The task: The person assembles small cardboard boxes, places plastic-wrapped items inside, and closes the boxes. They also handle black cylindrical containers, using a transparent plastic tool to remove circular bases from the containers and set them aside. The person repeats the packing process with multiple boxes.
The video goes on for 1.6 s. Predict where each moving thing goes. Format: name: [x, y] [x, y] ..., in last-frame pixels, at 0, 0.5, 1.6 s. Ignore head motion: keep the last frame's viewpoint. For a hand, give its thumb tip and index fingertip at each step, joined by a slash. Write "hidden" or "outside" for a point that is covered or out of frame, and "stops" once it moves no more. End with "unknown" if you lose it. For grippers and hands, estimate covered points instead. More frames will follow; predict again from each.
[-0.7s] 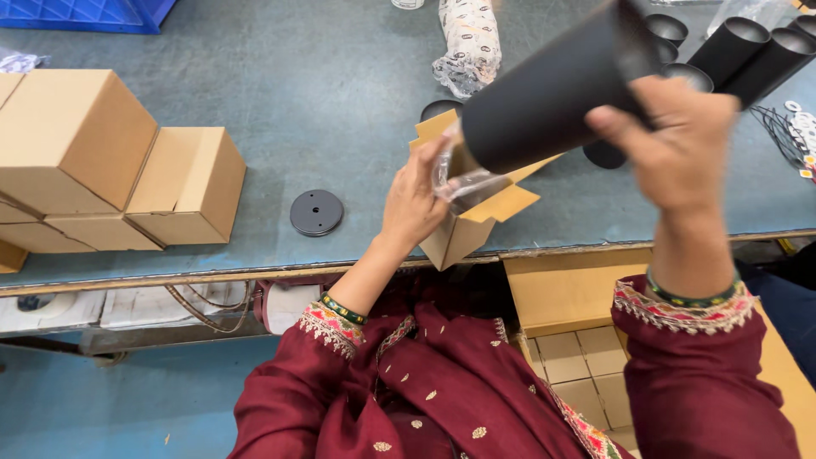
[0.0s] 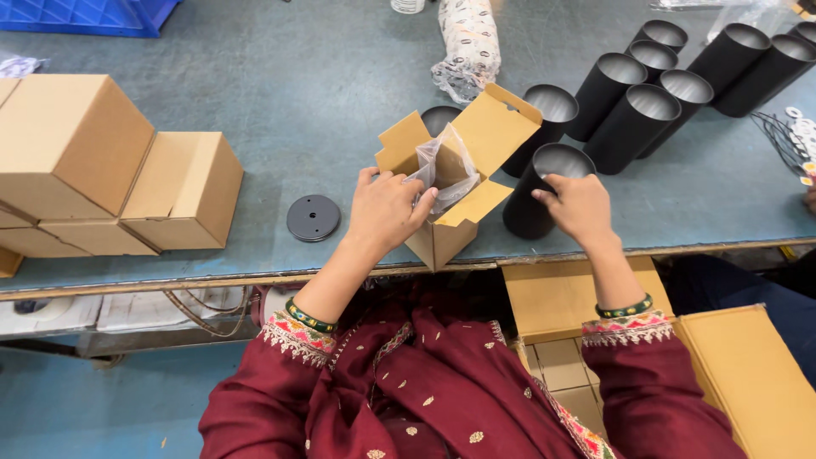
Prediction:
black cylindrical container: [546, 191] [529, 182] [529, 182]
small cardboard box with flaps: [449, 194] [433, 195] [433, 198]
left hand: [432, 193]/[416, 198] [416, 194]/[412, 195] [438, 212]/[427, 171]
right hand: [535, 191]/[546, 177] [496, 191]/[506, 165] [447, 177]/[461, 146]

